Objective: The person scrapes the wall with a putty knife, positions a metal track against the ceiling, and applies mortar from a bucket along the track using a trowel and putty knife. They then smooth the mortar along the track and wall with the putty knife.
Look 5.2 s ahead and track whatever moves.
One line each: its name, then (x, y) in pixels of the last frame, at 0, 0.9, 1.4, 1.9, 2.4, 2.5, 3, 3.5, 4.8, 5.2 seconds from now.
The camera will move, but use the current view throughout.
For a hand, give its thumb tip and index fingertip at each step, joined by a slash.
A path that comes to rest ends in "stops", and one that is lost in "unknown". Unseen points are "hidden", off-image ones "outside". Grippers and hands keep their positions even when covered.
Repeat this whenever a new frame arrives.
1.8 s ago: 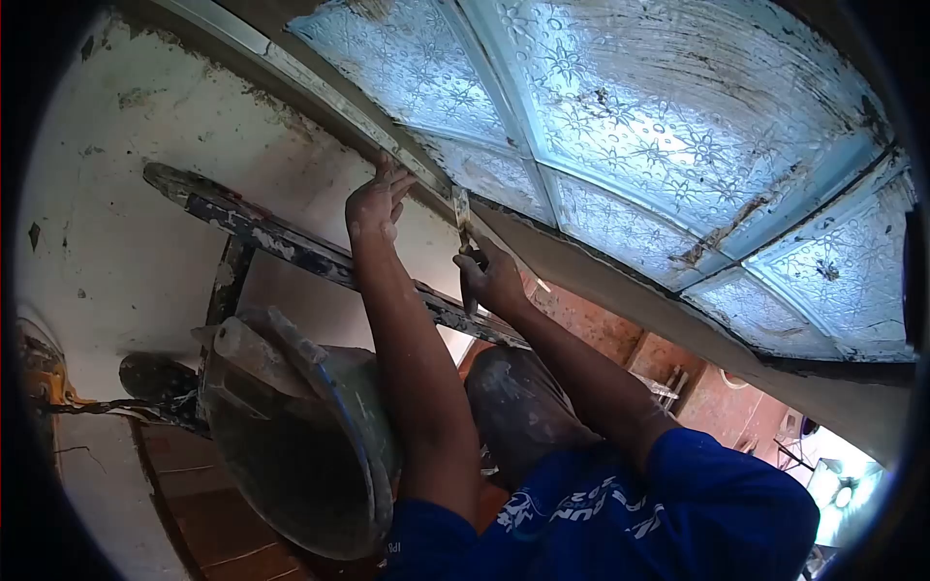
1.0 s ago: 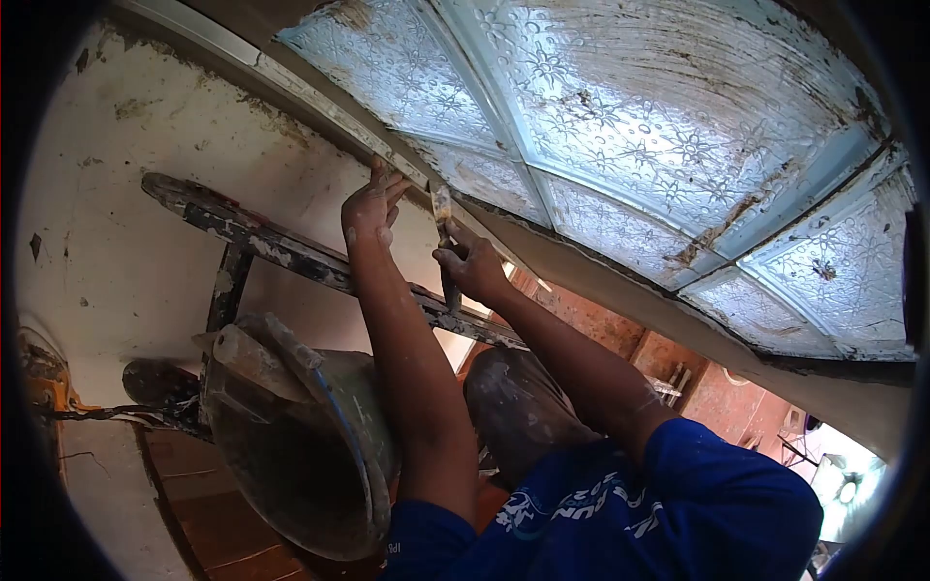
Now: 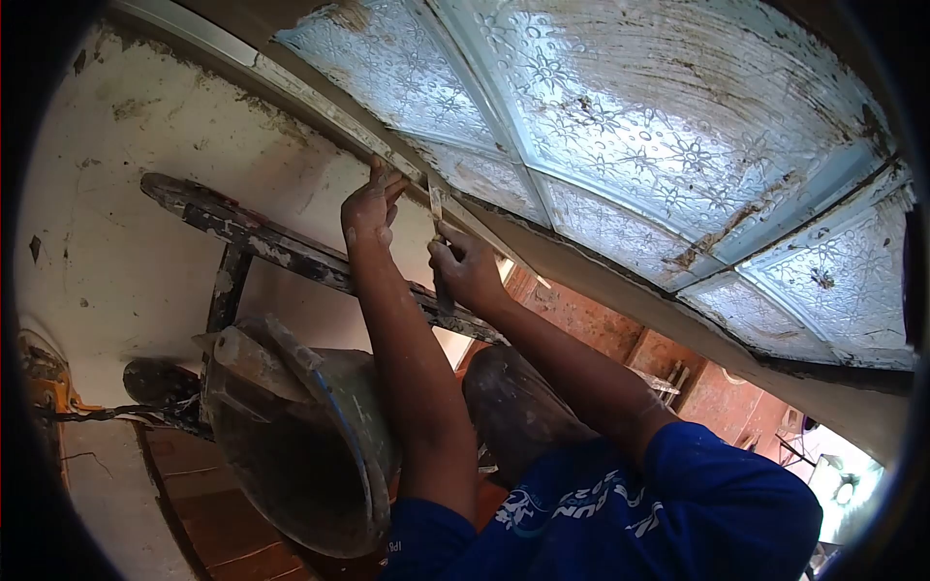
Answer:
putty knife: (439, 235) (465, 213) (451, 200) (452, 209) (410, 166) (387, 186) (321, 461) (298, 485) stops
long metal track: (372, 144) (393, 145) (402, 144) (397, 147) (390, 133) (423, 157) (393, 125) (353, 139) (355, 148) (353, 154)
left hand: (374, 154)/(396, 174) (385, 150)/(399, 169) (388, 149)/(399, 173) (379, 147)/(398, 165) (392, 148)/(402, 167) (402, 147)/(408, 153) (403, 149)/(408, 171) (382, 147)/(408, 159) (399, 161)/(394, 161) (399, 161)/(393, 164)
right hand: (433, 247)/(434, 234) (465, 221)/(466, 232) (455, 214)/(464, 228) (456, 215)/(460, 228) (408, 182)/(425, 188) (406, 231)/(396, 195) (291, 515)/(265, 499) (210, 82)/(201, 76) (211, 43)/(211, 29) (210, 42)/(214, 28)

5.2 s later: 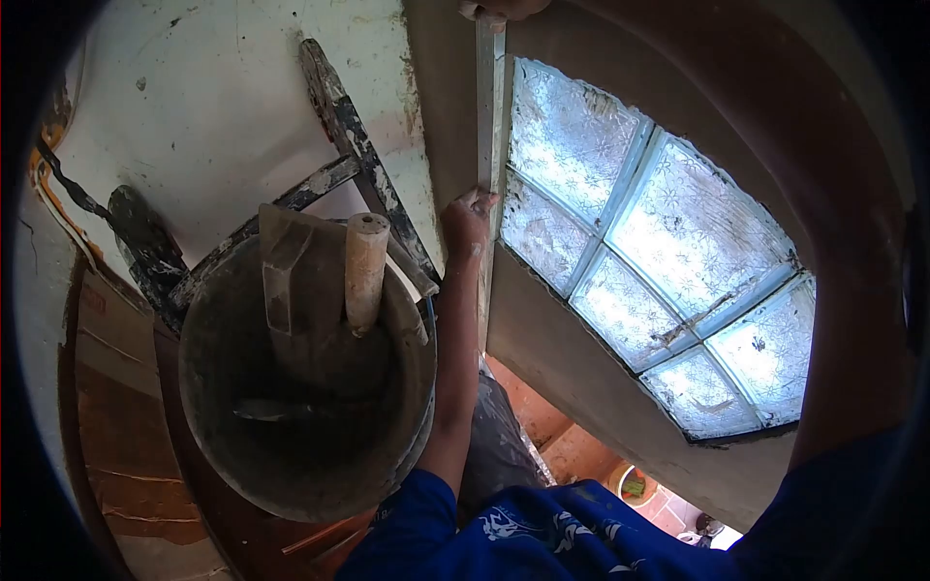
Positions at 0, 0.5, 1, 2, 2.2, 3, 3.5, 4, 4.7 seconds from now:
long metal track: (490, 167) (489, 164) (487, 158) (490, 150) (495, 135) (689, 313) (753, 417) (812, 488) (801, 451)
left hand: (496, 193)/(484, 193) (493, 193)/(480, 187) (495, 185)/(482, 183) (488, 188)/(479, 191) (488, 213)/(478, 202) (603, 394)/(604, 375) (680, 474)/(681, 456) (726, 503)/(739, 474) (692, 467)/(695, 451)
right hand: (492, 17)/(490, 8) (492, 14)/(486, 9) (494, 13)/(488, 10) outside (489, 10)/(484, 4) (690, 374)/(725, 302) (745, 458)/(782, 408) unknown

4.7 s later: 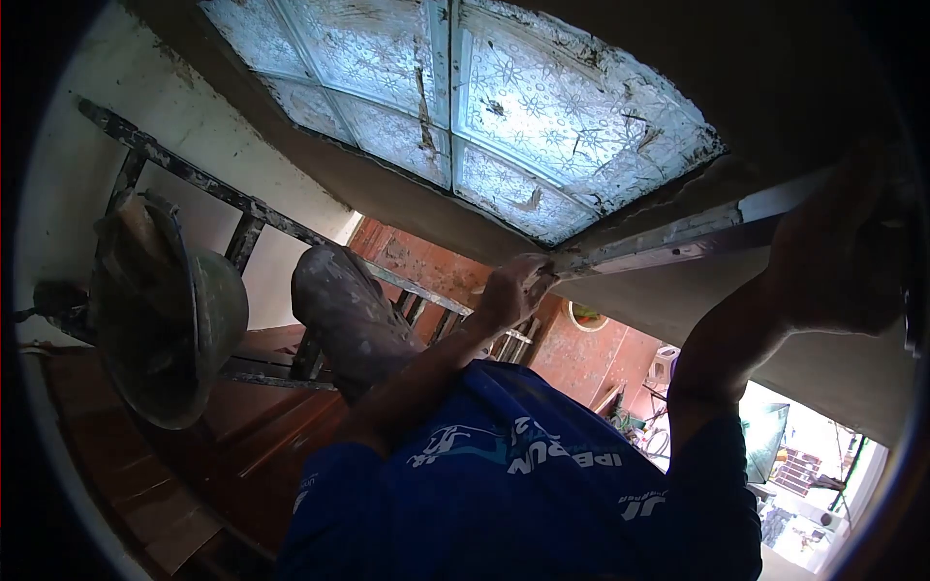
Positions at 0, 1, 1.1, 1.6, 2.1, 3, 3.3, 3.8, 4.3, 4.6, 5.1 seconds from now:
long metal track: (661, 247) (649, 230) (642, 232) (638, 236) (648, 231) (637, 227) (636, 225) (631, 235) stops
left hand: (552, 280)/(548, 260) (573, 275)/(561, 248) (572, 274)/(559, 247) (571, 275)/(560, 247) (572, 276)/(562, 248) (571, 276)/(562, 249) (570, 275)/(562, 247) (552, 271)/(549, 246) (554, 279)/(546, 255) (557, 279)/(548, 254) (562, 282)/(550, 249)

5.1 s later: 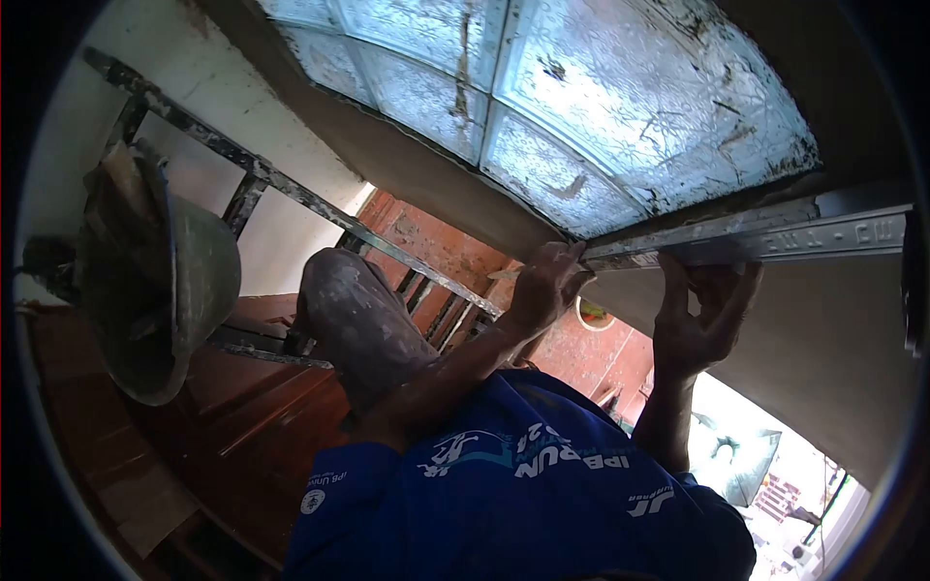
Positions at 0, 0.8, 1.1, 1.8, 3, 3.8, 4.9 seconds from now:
long metal track: (671, 244) (669, 241) (673, 237) (681, 237) (716, 240) (729, 242) (728, 232)
left hand: (589, 281)/(581, 244) (629, 275)/(622, 237) (636, 274)/(629, 241) (624, 291)/(613, 270) (651, 259)/(628, 289) (650, 258)/(621, 294) (649, 258)/(628, 287)

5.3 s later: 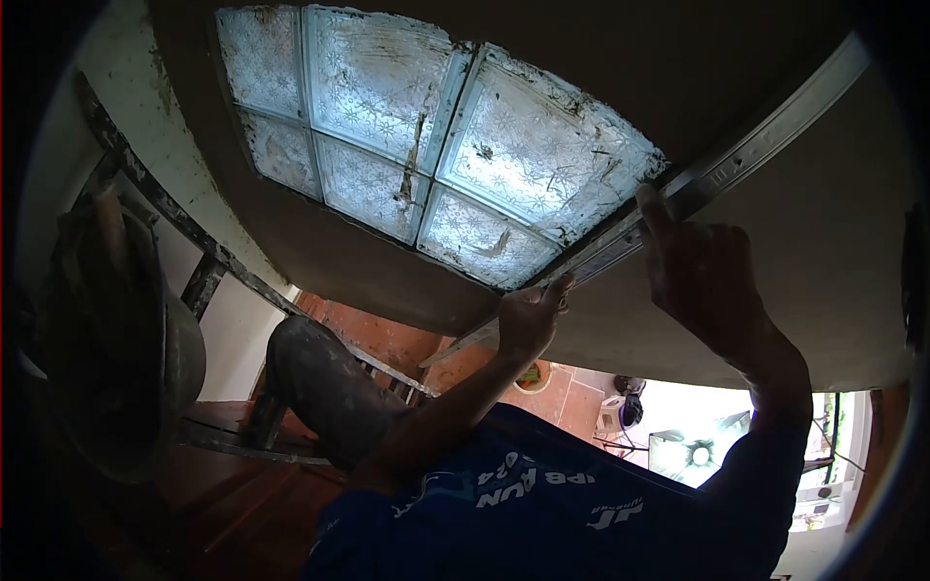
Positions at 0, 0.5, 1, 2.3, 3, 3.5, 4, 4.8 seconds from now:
putty knife: (116, 400) (116, 400) (116, 400) (116, 400) (106, 407) (133, 386) (128, 381) (92, 375)
long metal track: (622, 240) (616, 242) (609, 244) (620, 226) (506, 317) (561, 280) (521, 309) (511, 315)
left hand: (570, 278)/(560, 312) (569, 277)/(558, 316) (577, 282)/(567, 306) (573, 278)/(567, 283) (564, 285)/(559, 283) (574, 277)/(556, 313) (581, 269)/(570, 291) (571, 277)/(563, 282)
right hand: (658, 237)/(649, 194) (651, 242)/(651, 207) (644, 231)/(653, 202) (161, 327)/(123, 317) (118, 404)/(108, 389) (144, 389)/(134, 371) (121, 370)/(130, 356) (79, 353)/(91, 352)

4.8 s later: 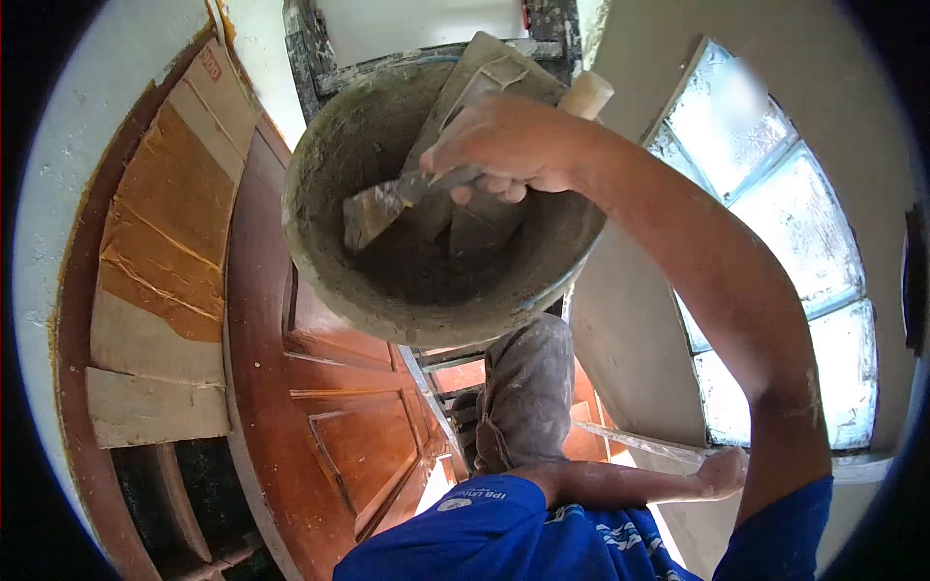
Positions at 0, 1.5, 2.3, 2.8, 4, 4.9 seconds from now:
putty knife: (411, 189) (813, 511) (788, 567) hidden (818, 498) (822, 495)
long metal track: (700, 458) (788, 465) (800, 467) stops
left hand: (758, 466)/(745, 464) (766, 471)/(741, 482) (766, 472)/(744, 483) (765, 471)/(736, 480) stops
right hand: (430, 160)/(434, 173) (802, 532)/(802, 514) unknown

